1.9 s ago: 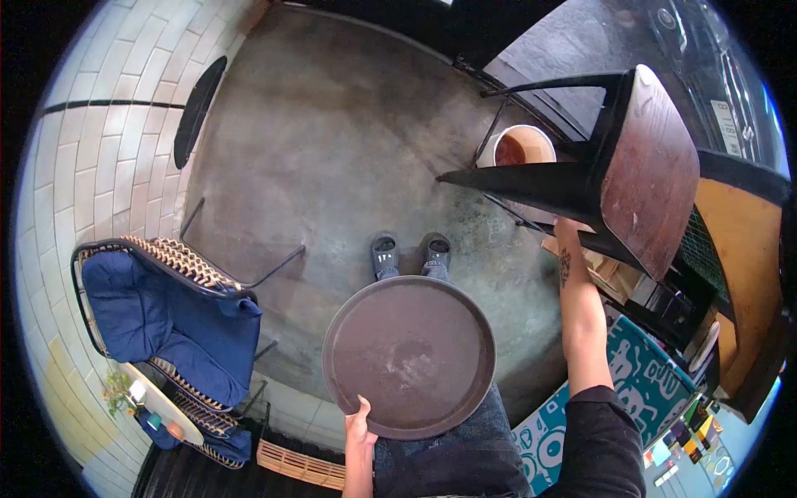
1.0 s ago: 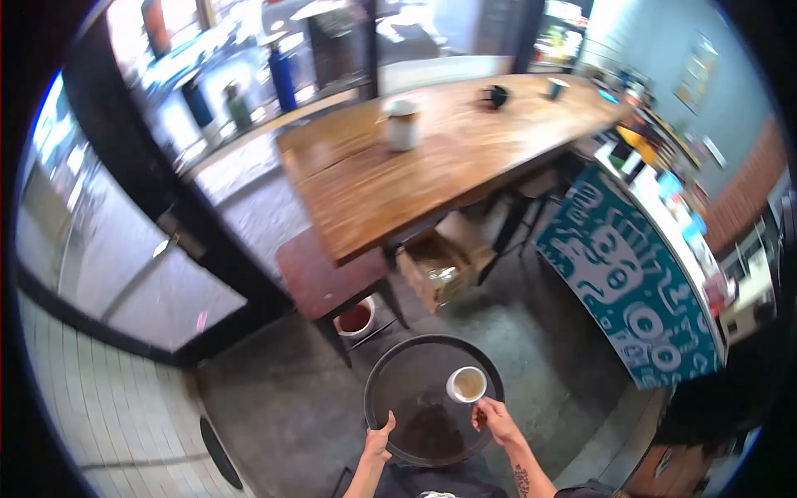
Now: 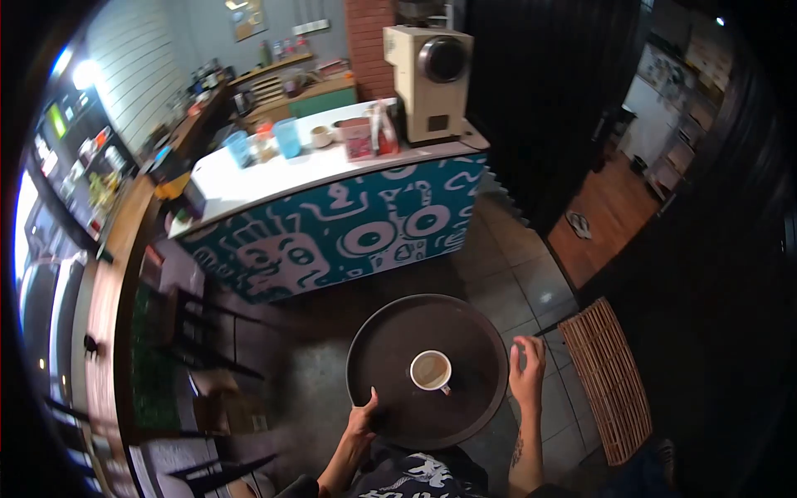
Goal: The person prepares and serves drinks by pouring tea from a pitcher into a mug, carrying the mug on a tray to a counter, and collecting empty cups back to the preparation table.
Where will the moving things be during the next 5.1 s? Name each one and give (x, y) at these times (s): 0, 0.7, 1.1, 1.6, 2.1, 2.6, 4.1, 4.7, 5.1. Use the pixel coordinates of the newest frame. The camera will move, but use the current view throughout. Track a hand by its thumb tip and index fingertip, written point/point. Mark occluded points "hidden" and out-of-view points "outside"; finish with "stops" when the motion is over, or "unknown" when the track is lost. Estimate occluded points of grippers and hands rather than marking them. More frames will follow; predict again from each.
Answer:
round dark brown serving tray: (427, 371) (521, 227) (551, 179) (551, 141) (521, 103) (486, 83) (352, 79) (330, 88) (324, 87)
small white cup with gold handle: (431, 371) (521, 239) (551, 187) (553, 147) (523, 106) (487, 84) (349, 82) (330, 90) (325, 90)
left hand: (377, 391)/(379, 385) (483, 217)/(480, 225) (520, 177)/(514, 183) (529, 139)/(523, 146) (504, 102)/(502, 108) (473, 87)/(472, 94) (350, 79)/(352, 87) (322, 93)/(325, 101) (314, 95)/(318, 105)
right hand: (515, 347)/(518, 338) (569, 246)/(571, 257) (587, 187)/(588, 195) (579, 147)/(579, 153) (543, 104)/(544, 108) (500, 77)/(502, 80) (357, 79)/(355, 81) (344, 85)/(345, 85) (331, 81)/(332, 81)

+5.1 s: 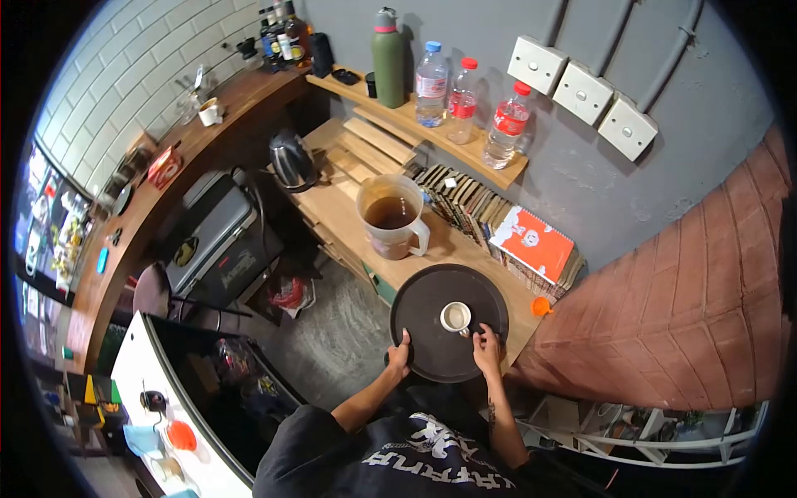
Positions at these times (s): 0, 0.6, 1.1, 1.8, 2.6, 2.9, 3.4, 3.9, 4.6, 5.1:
round dark brown serving tray: (450, 324) (467, 305) (465, 306) hidden hidden hidden hidden hidden hidden hidden
small white cup with gold handle: (456, 317) (473, 300) (468, 300) (261, 493) outside outside outside outside stops
left hand: (406, 329)/(405, 340) (427, 311)/(420, 326) (403, 343)/(404, 347) outside outside outside outside outside outside outside
right hand: (474, 334)/(483, 325) (482, 312)/(477, 317) (465, 314)/(459, 320) (269, 497)/outside outside outside outside outside outside outside

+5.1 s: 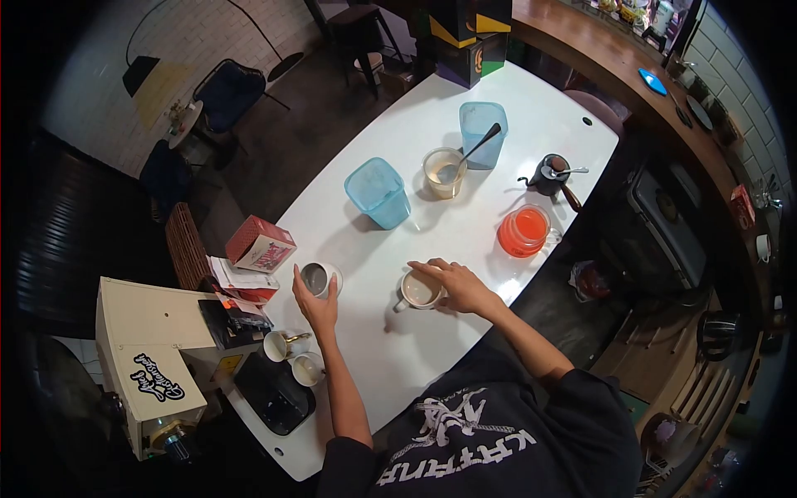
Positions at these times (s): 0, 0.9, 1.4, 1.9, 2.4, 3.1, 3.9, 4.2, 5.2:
white mug with dark interior: (319, 280) (367, 306) (379, 307) (381, 306) (382, 300) hidden hidden hidden (376, 306)
left hand: (334, 278)/(295, 265) (389, 310)/(335, 295) (395, 319)/(355, 293) (401, 315)/(352, 288) (404, 306)/(357, 283) (436, 297)/(408, 256) stops
right hand: (438, 310)/(416, 263) (435, 301)/(426, 256) (430, 302)/(434, 257) (434, 298)/(425, 254) (436, 290)/(423, 248) (509, 273)/(509, 253) (535, 249)/(553, 223) (535, 246)/(553, 223) (527, 241)/(551, 212)

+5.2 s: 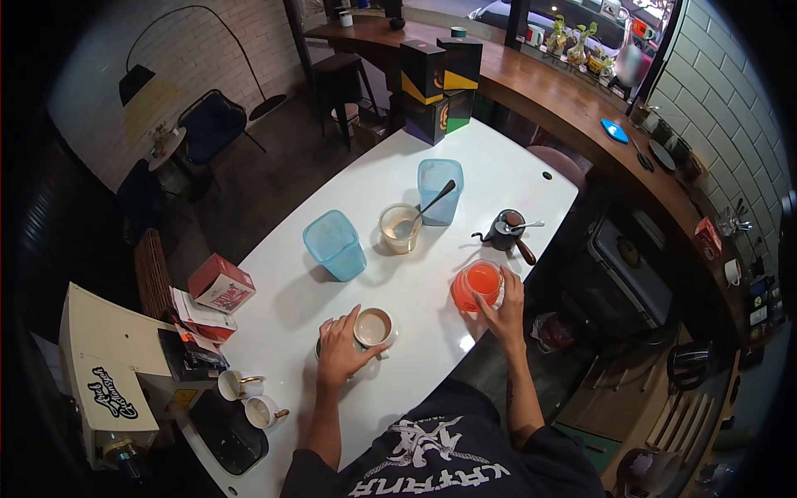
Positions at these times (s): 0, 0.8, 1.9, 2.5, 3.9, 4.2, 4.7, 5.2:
cream mug with beige interior: (374, 329) (375, 332) (374, 332) (377, 333) (420, 405) (499, 425) (611, 438) (666, 452)
left hand: (387, 349)/(357, 309) (387, 350)/(362, 311) (396, 380)/(373, 355) (385, 367)/(389, 358) (398, 419)/(407, 427) (471, 434)/(477, 437) (602, 444)/(586, 452) (663, 453)/(649, 459)
right hand: (479, 295)/(503, 266) (477, 293)/(499, 263) (397, 333)/(395, 291) (389, 353)/(375, 307) (423, 426)/(427, 381) (487, 448)/(521, 406) (615, 467)/(619, 460) outside

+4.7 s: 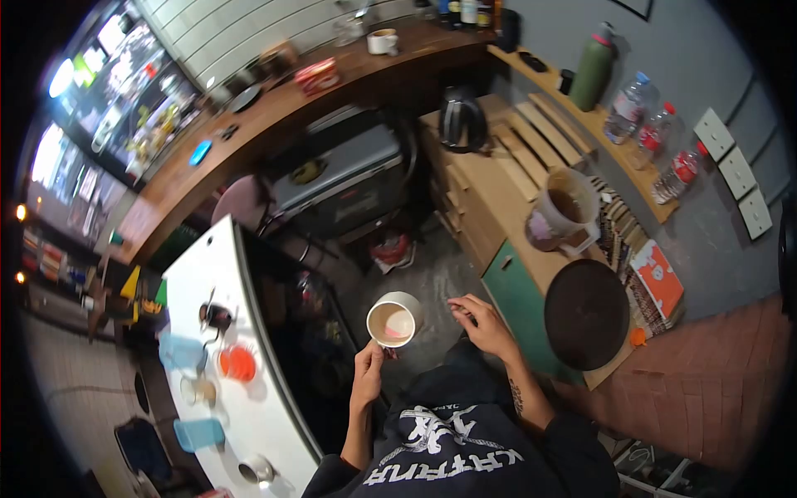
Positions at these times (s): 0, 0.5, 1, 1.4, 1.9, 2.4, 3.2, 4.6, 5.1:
cream mug with beige interior: (394, 320) (506, 216) (517, 174) (507, 155) (509, 150) (501, 151) (484, 157) (481, 162) (480, 163)
translucent plastic tea pitcher: (563, 210) (563, 210) (563, 212) (559, 206) (546, 187) (532, 179) (519, 168) stops
left hand: (378, 343)/(394, 353) (493, 230)/(498, 246) (503, 182)/(502, 197) (494, 157)/(492, 171) (498, 150)/(495, 164) (491, 153)/(489, 167) (473, 158)/(473, 175) (468, 165)/(473, 179) (467, 165)/(472, 181)
right hand: (456, 313)/(452, 303) (597, 257)/(594, 258) (597, 227)/(585, 232) (592, 212)/(582, 228) (576, 181)/(573, 201) (561, 167)/(562, 187) (540, 145)/(546, 166) stops

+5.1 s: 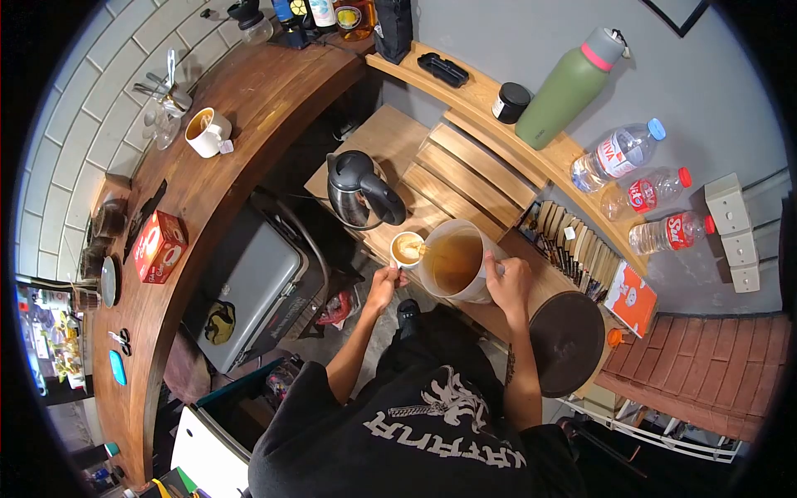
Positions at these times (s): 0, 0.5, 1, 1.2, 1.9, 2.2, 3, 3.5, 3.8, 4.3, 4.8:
cream mug with beige interior: (407, 249) (407, 248) (407, 248) (408, 248) (408, 249) (408, 248) (408, 249) (428, 247) (447, 245) (469, 237) (484, 240)
translucent plastic tea pitcher: (456, 260) (455, 259) (455, 260) (455, 260) (455, 259) (454, 260) (456, 259) (485, 265) (516, 270) (528, 283) (528, 288)
left hand: (393, 261)/(404, 273) (393, 260)/(405, 273) (392, 259)/(405, 272) (392, 259)/(405, 273) (393, 261)/(404, 271) (394, 260)/(405, 272) (393, 260)/(403, 273) (409, 256)/(416, 274) (425, 250)/(428, 273) (442, 241)/(439, 268) (456, 242)/(453, 269)
right hand: (487, 251)/(498, 272) (484, 252)/(498, 275) (484, 251)/(498, 274) (484, 251)/(498, 275) (483, 252)/(493, 274) (480, 253)/(490, 269) (482, 251)/(495, 274) (527, 262)/(531, 285) (560, 277)/(552, 289) (568, 292)/(562, 306) (565, 307)/(555, 318)

